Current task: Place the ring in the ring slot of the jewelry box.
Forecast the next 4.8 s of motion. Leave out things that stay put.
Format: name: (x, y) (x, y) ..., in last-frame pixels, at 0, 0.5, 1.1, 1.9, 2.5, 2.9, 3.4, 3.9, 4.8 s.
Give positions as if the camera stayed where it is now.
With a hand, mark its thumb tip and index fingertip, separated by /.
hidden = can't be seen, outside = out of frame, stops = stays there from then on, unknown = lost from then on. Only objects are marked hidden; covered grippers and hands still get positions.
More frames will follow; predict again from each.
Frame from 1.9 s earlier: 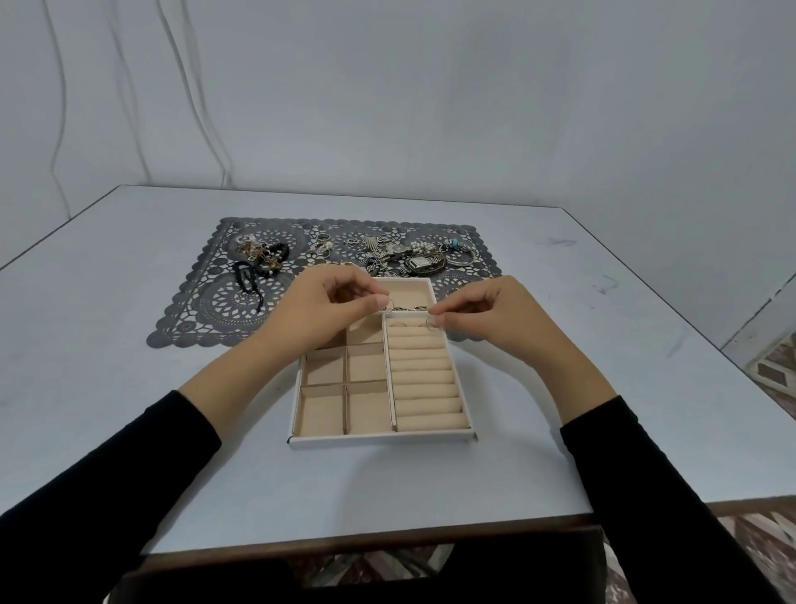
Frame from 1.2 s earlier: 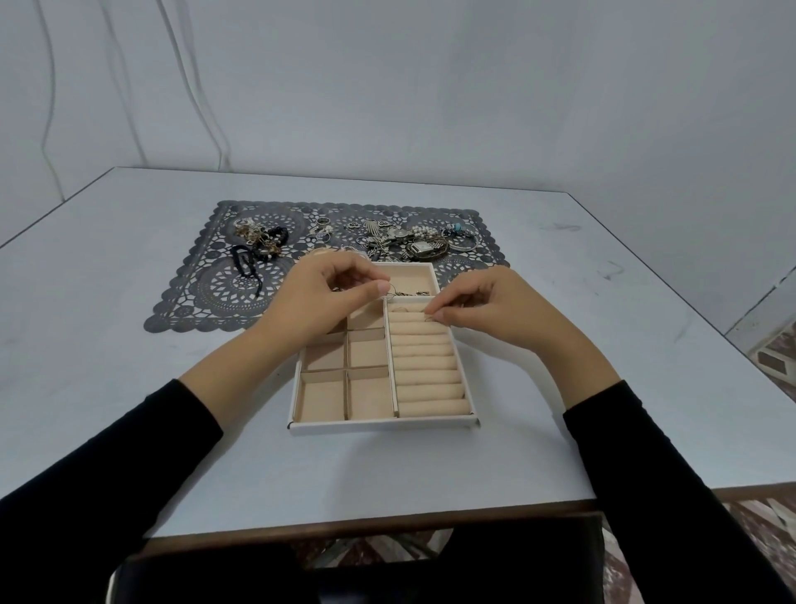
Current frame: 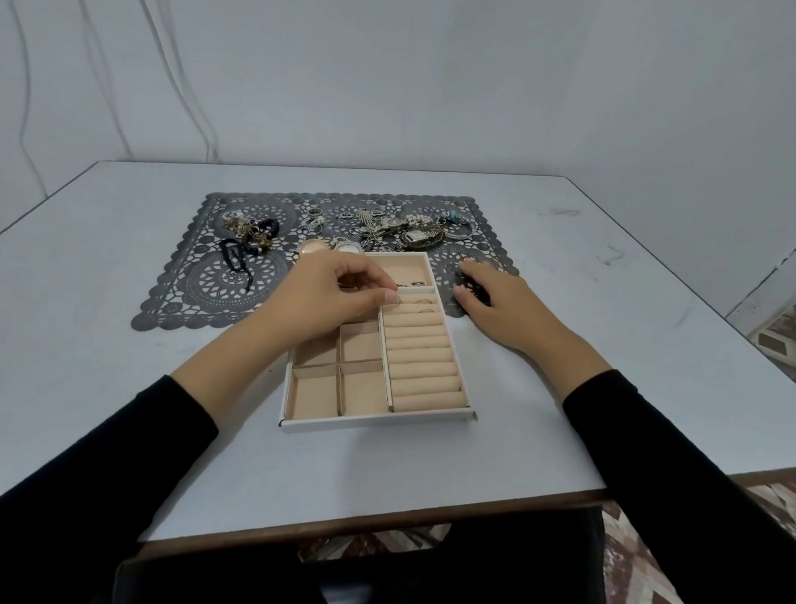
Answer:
left hand: (396, 295)/(395, 291) (398, 306)/(400, 301) (401, 306)/(402, 301) (389, 282)/(391, 274) (303, 197)/(308, 196) (313, 211)/(313, 210) (317, 218)/(317, 216) (317, 222)/(321, 217) (313, 205)/(313, 206)
right hand: (457, 288)/(457, 263) (457, 288)/(456, 263) (455, 288)/(457, 264) (459, 278)/(456, 264) (421, 214)/(414, 212) (367, 208)/(364, 209) (355, 229)/(347, 224) (356, 228)/(355, 225) (355, 208)/(355, 204)

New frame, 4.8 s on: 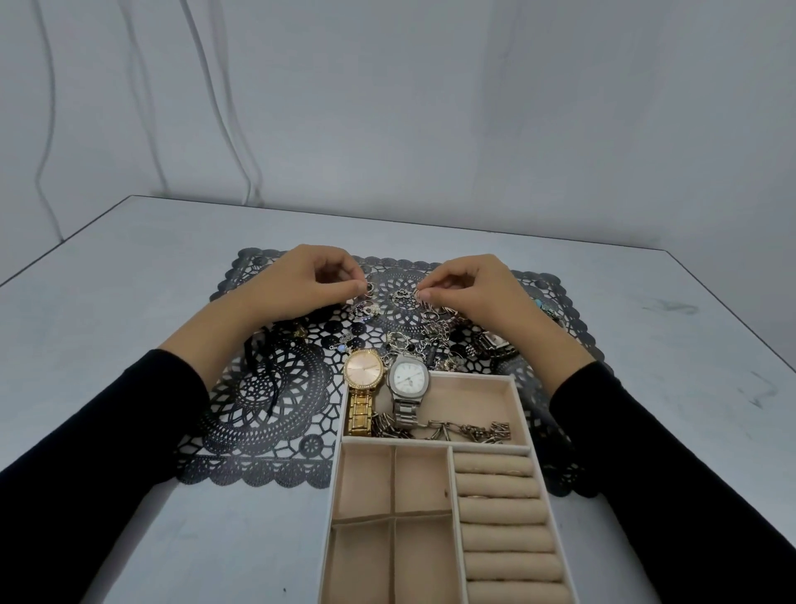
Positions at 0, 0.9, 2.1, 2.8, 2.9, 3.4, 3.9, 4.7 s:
thin silver ring: (415, 298) (504, 371) (528, 529) (529, 520) (528, 518) (526, 515) (524, 521) (524, 521)
thin silver ring: (368, 288) (391, 355) (467, 481) (471, 485) (471, 482) (468, 479) (479, 490) (489, 517)
left hand: (366, 287)/(365, 287) (392, 349)/(393, 346) (454, 469)/(459, 466) (459, 477)/(461, 473) (459, 477)/(462, 470) (456, 472)/(461, 468) (467, 489)/(472, 485) (493, 534)/(494, 512)
right hand: (419, 294)/(419, 289) (518, 384)/(510, 358) (542, 539)/(533, 526) (536, 534)/(531, 520) (533, 534)/(528, 522) (538, 525)/(533, 505) (573, 463)/(570, 410) (569, 465)/(563, 416)

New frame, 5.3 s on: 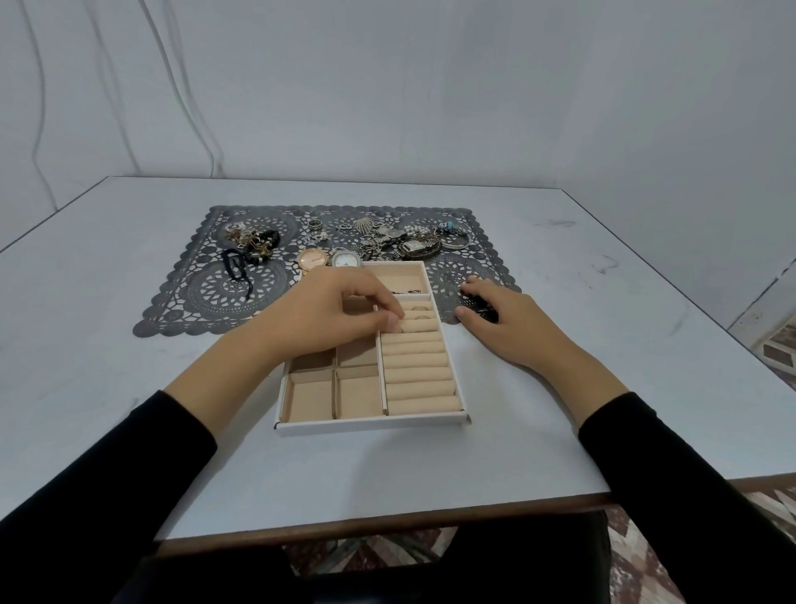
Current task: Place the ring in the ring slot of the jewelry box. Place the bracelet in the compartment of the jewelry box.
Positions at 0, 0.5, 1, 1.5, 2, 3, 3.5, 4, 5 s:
silver watch with rectangular face: (414, 245) (414, 245) (414, 245) (414, 245) (414, 245) (420, 240) (425, 213) (436, 184) (400, 204)
silver watch with dark round face: (391, 234) (391, 234) (391, 234) (391, 234) (391, 234) (397, 239) (392, 225) (387, 191) (284, 184)
left hand: (398, 321)/(402, 314) (397, 324)/(401, 318) (345, 253)/(355, 249) (333, 218)/(343, 219) (391, 223)/(397, 217) (395, 237)/(404, 233) (392, 227)/(398, 216) (386, 193)/(390, 182) (281, 186)/(281, 164)
right hand: (459, 306)/(460, 282) (460, 306)/(460, 282) (461, 285)/(458, 276) (434, 239)/(429, 236) (419, 234)/(416, 230) (415, 245)/(418, 231) (421, 218)/(421, 203) (432, 185)/(433, 174) (394, 207)/(393, 194)

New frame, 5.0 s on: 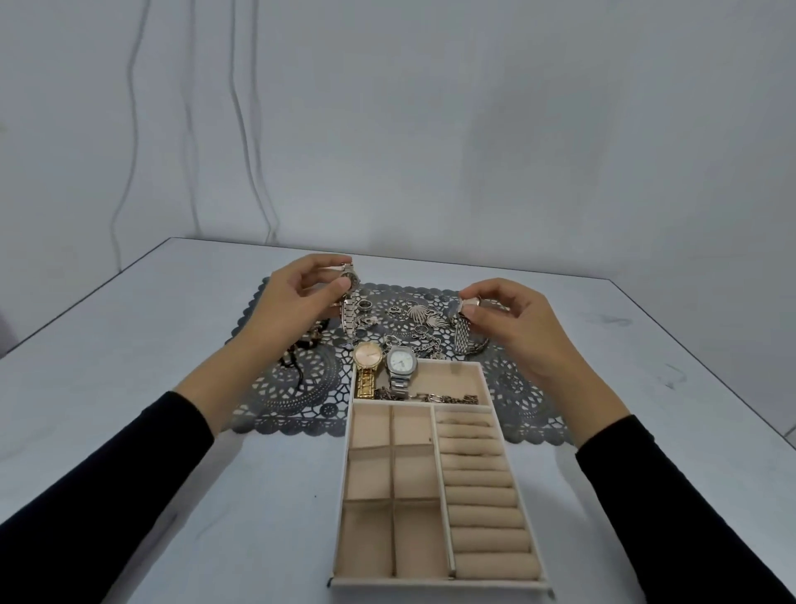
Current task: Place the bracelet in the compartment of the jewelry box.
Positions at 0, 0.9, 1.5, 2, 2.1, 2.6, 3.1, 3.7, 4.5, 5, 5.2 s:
silver watch with rectangular face: (466, 309) (431, 350) (427, 361) (426, 362) (426, 360) (426, 362) stops
silver watch with dark round face: (350, 279) (338, 308) (346, 315) (346, 319) (346, 319) (347, 319) (347, 321) (352, 315) (439, 329) (455, 349) (457, 352)
left hand: (347, 280)/(350, 259) (337, 311)/(341, 291) (343, 319)/(345, 298) (344, 321)/(347, 300) (343, 321)/(347, 301) (345, 323)/(348, 302) (347, 324)/(351, 304) (351, 318)/(356, 297) (438, 330)/(444, 311) (459, 349)/(461, 332) (461, 355)/(463, 337)
right hand: (460, 310)/(460, 298) (422, 351)/(419, 342) (420, 362)/(415, 353) (421, 363)/(414, 348) (421, 365)/(414, 343) (426, 368)/(420, 349) (422, 370)/(416, 352) (459, 347)/(451, 336) (505, 390)/(502, 360) stops

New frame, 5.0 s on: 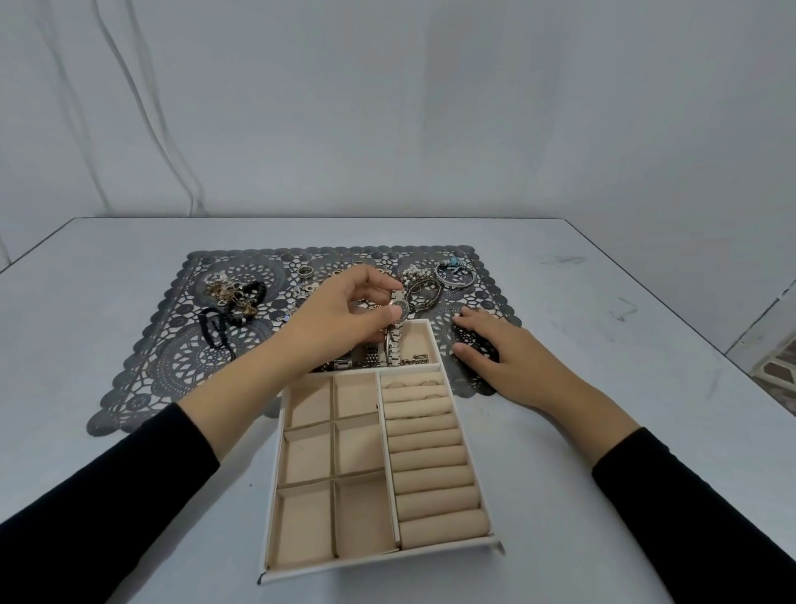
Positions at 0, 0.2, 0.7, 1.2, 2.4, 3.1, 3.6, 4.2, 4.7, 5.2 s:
silver watch with dark round face: (398, 308) (400, 311) (401, 329) (392, 326) (394, 335) stops
brown beaded bracelet: (423, 294) (423, 294) (423, 294) (423, 294) (423, 294) (423, 294) (421, 289) (413, 279) (410, 269) (402, 268)
black beaded bracelet with gold accent: (249, 296) (249, 296) (249, 296) (249, 296) (249, 296) (249, 296) (252, 294) (264, 271) (265, 249) (243, 268)
left hand: (401, 307)/(402, 289) (403, 313)/(404, 294) (400, 326)/(401, 312) (394, 322)/(395, 310) (318, 269)/(330, 266) (247, 282)/(261, 278) (260, 285)/(263, 282) (269, 247)/(272, 242) (261, 226)/(268, 219) (240, 234)/(246, 225)
right hand: (455, 343)/(452, 313) (455, 344)/(452, 313) (455, 344)/(452, 313) (456, 344)/(451, 313) (447, 315)/(441, 296) (428, 301)/(418, 297) (422, 303)/(417, 298) (426, 273)/(418, 265) (421, 252)/(417, 244) (406, 240)/(401, 231)

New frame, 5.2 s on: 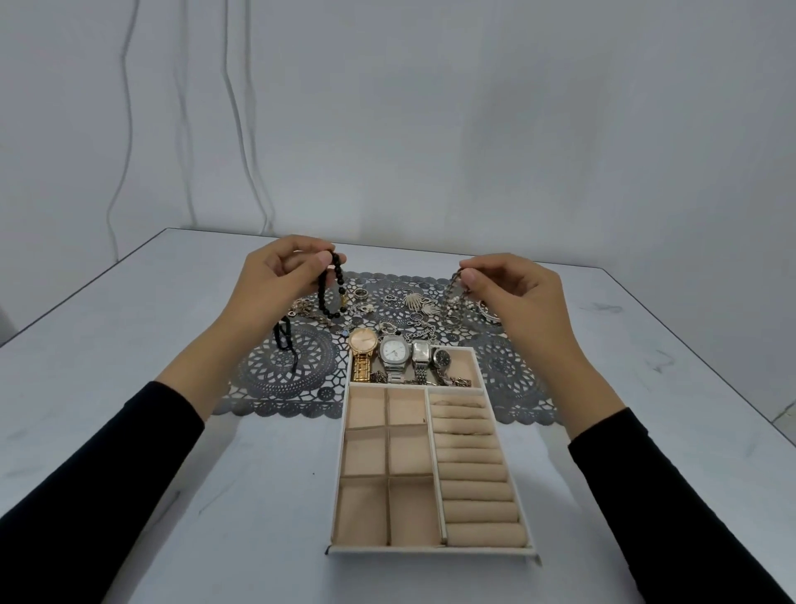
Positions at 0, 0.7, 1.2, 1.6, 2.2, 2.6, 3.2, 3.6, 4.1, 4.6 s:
brown beaded bracelet: (458, 299) (413, 387) (412, 399) (408, 402) (406, 410) stops
black beaded bracelet with gold accent: (331, 285) (311, 312) (315, 317) (316, 322) (318, 324) (318, 324) (321, 328) (324, 327) (339, 331) (367, 385)
left hand: (324, 257)/(331, 249) (302, 281)/(311, 273) (308, 284)/(317, 277) (311, 288)/(319, 280) (314, 291)/(320, 282) (314, 291)/(320, 283) (317, 294)/(323, 287) (319, 292)/(326, 284) (332, 295)/(341, 287) (365, 346)/(374, 339)
right hand: (467, 275)/(463, 267) (424, 356)/(415, 345) (424, 371)/(416, 366) (417, 380)/(409, 370) (410, 391)/(396, 381) (413, 393)/(402, 386) (407, 403)/(395, 393) (449, 362)/(439, 344) (509, 378)/(511, 351) (504, 382)/(505, 358)

